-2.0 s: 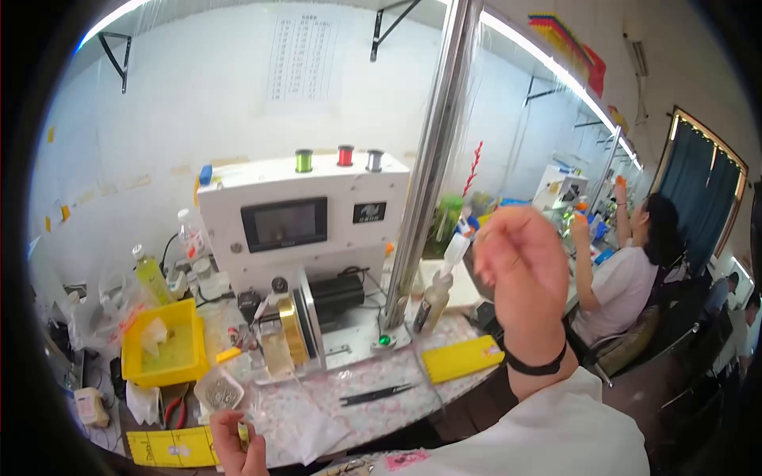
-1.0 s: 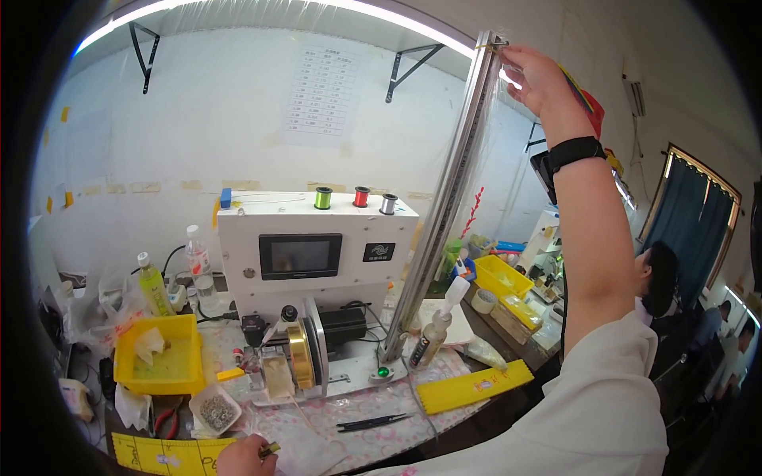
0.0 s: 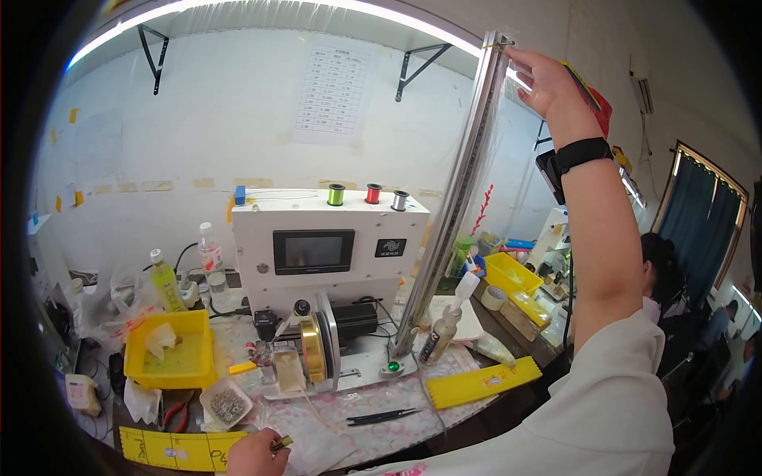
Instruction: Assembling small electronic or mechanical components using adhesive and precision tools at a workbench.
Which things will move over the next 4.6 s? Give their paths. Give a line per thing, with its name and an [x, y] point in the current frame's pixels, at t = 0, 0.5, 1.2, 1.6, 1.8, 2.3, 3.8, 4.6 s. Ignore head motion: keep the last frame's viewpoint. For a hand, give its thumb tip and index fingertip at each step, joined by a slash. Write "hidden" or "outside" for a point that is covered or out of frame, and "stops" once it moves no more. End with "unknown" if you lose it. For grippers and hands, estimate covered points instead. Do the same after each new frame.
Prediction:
translucent yellow-green lighter: [279, 445] [292, 442] [300, 442] hidden hidden hidden [297, 438] [297, 438]
small gold fishhooks on thin line: hidden hidden hidden [314, 444] [314, 451] [319, 463] hidden [281, 435]
left hand: [283, 449]/[274, 444] [284, 443]/[283, 441] [292, 449]/[289, 441] [307, 462]/[297, 439] [304, 464]/[300, 447] [300, 470]/[302, 463] [279, 458]/[280, 454] [272, 434]/[274, 433]
right hand: [509, 47]/[505, 50] [514, 46]/[516, 47] [494, 218]/[495, 214] [330, 446]/[322, 436] [331, 452]/[321, 444] [329, 461]/[322, 460] [399, 401]/[398, 394] [408, 359]/[403, 359]

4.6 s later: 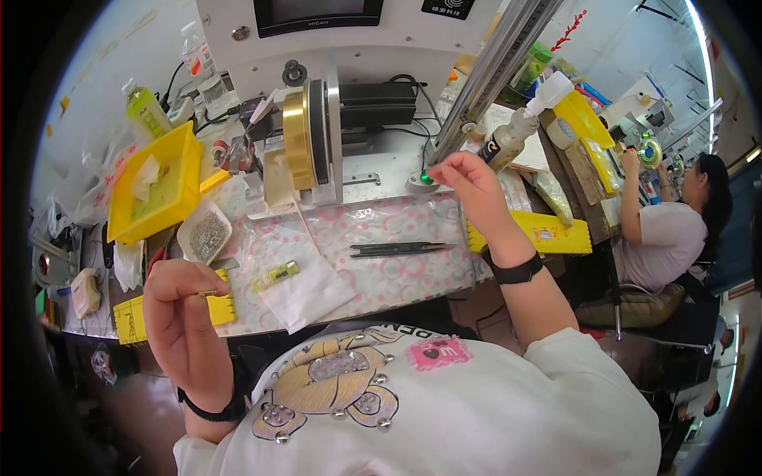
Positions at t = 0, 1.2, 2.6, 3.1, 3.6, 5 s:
small gold fishhooks on thin line: [214, 293] [239, 392] [252, 374] [252, 360] [253, 346] hidden
left hand: [198, 293]/[206, 288] [217, 384]/[212, 388] [229, 381]/[232, 373] [232, 359]/[228, 351] [231, 358]/[228, 347] [226, 348]/[222, 339]
right hand: [444, 170]/[438, 170] [271, 395]/[250, 394] [282, 365]/[248, 376] [280, 346]/[249, 356] [281, 336]/[260, 342] [270, 337]/[255, 348]

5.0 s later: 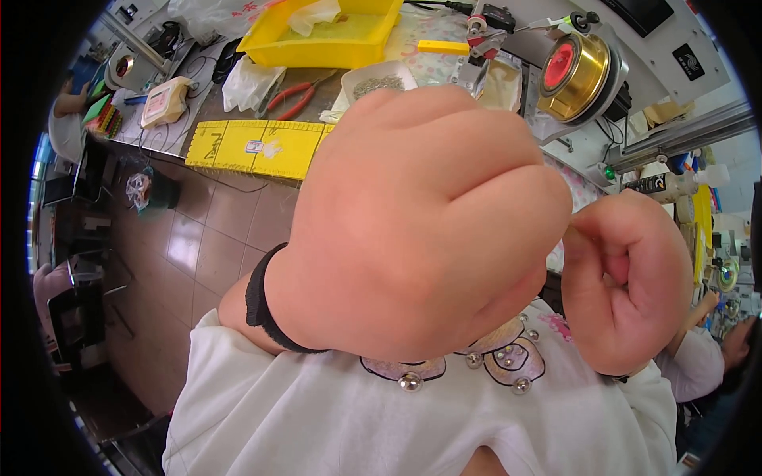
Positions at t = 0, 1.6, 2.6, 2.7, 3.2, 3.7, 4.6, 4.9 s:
small gold fishhooks on thin line: hidden [579, 231] [577, 223] [579, 223] [599, 214] [576, 211] [561, 195] [572, 174]
left hand: [472, 212]/[521, 199] [507, 224]/[565, 198] [507, 205]/[552, 197] [508, 205]/[551, 197] [514, 198]/[540, 162] [523, 207]/[567, 182] [513, 204]/[541, 169] [521, 220]/[532, 199]
right hand: [573, 229]/[572, 232] [577, 255]/[574, 245] [582, 239]/[567, 218] [581, 237]/[568, 219] [601, 230]/[587, 222] [584, 240]/[569, 223] [582, 201]/[571, 198] [583, 177]/[575, 180]

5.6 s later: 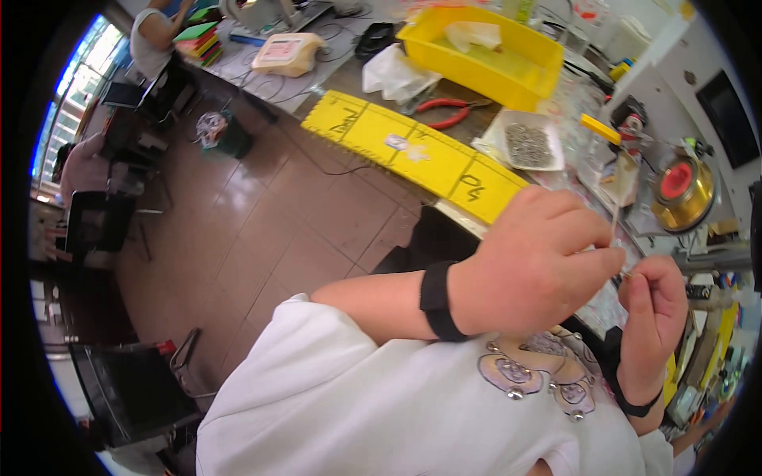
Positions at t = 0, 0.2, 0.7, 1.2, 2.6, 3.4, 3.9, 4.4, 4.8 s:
small gold fishhooks on thin line: [622, 273] [600, 271] hidden hidden [637, 269] hidden hidden hidden hidden
left hand: [591, 268]/[618, 260] [561, 267]/[578, 253] [468, 227]/[458, 212] [483, 187]/[475, 177] [615, 292]/[622, 286] [105, 144]/[110, 144] [308, 130]/[310, 132] [307, 133]/[306, 134] [300, 134]/[299, 133]
right hand: [632, 285]/[631, 282] [614, 269]/[613, 273] [531, 226]/[531, 215] [520, 169]/[516, 162] [639, 282]/[644, 261] [503, 224]/[496, 175] [496, 224]/[480, 186] [503, 230]/[484, 191] [490, 224]/[475, 185]

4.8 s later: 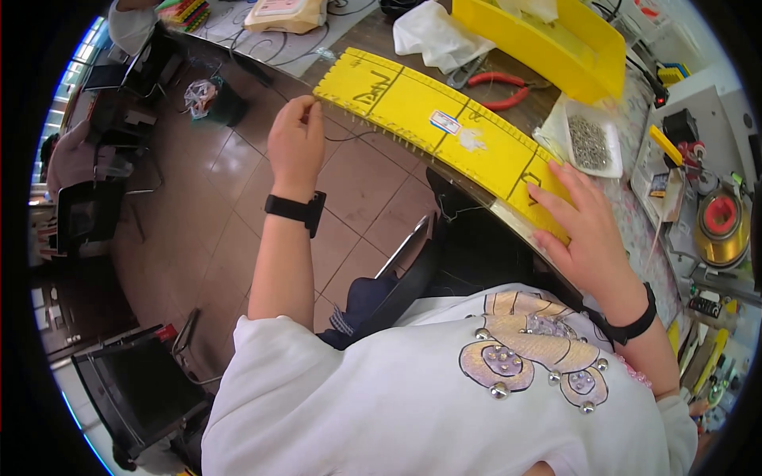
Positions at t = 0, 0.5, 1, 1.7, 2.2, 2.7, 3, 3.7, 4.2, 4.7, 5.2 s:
left hand: [320, 106]/[318, 105] [434, 176]/[430, 165] [471, 173]/[469, 171] [500, 202]/[507, 196] [625, 301]/[622, 314] [511, 379]/[517, 366] [329, 460]/[329, 432] [521, 311]/[533, 317] [545, 326]/[559, 332] [551, 313]/[559, 320] [541, 311]/[546, 317]
right hand: [548, 235]/[540, 191] [562, 232]/[556, 186] [558, 234]/[543, 186] [560, 237]/[554, 200] [634, 331]/[641, 322] unknown

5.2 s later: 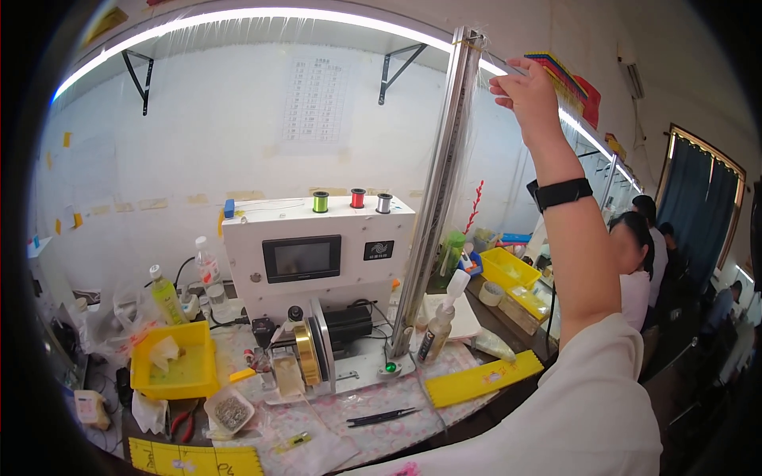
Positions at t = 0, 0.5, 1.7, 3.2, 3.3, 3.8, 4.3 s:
left hand: outside outside outside/[256, 469] [296, 379]/[297, 356] [297, 374]/[303, 354] [302, 371]/[316, 353] [244, 471]/[247, 470]
right hand: [502, 76]/[506, 63] [480, 297]/[477, 283] [412, 333]/[412, 336] [327, 338]/[318, 337] [319, 340]/[311, 340] [327, 337]/[318, 335] [328, 423]/[322, 420]

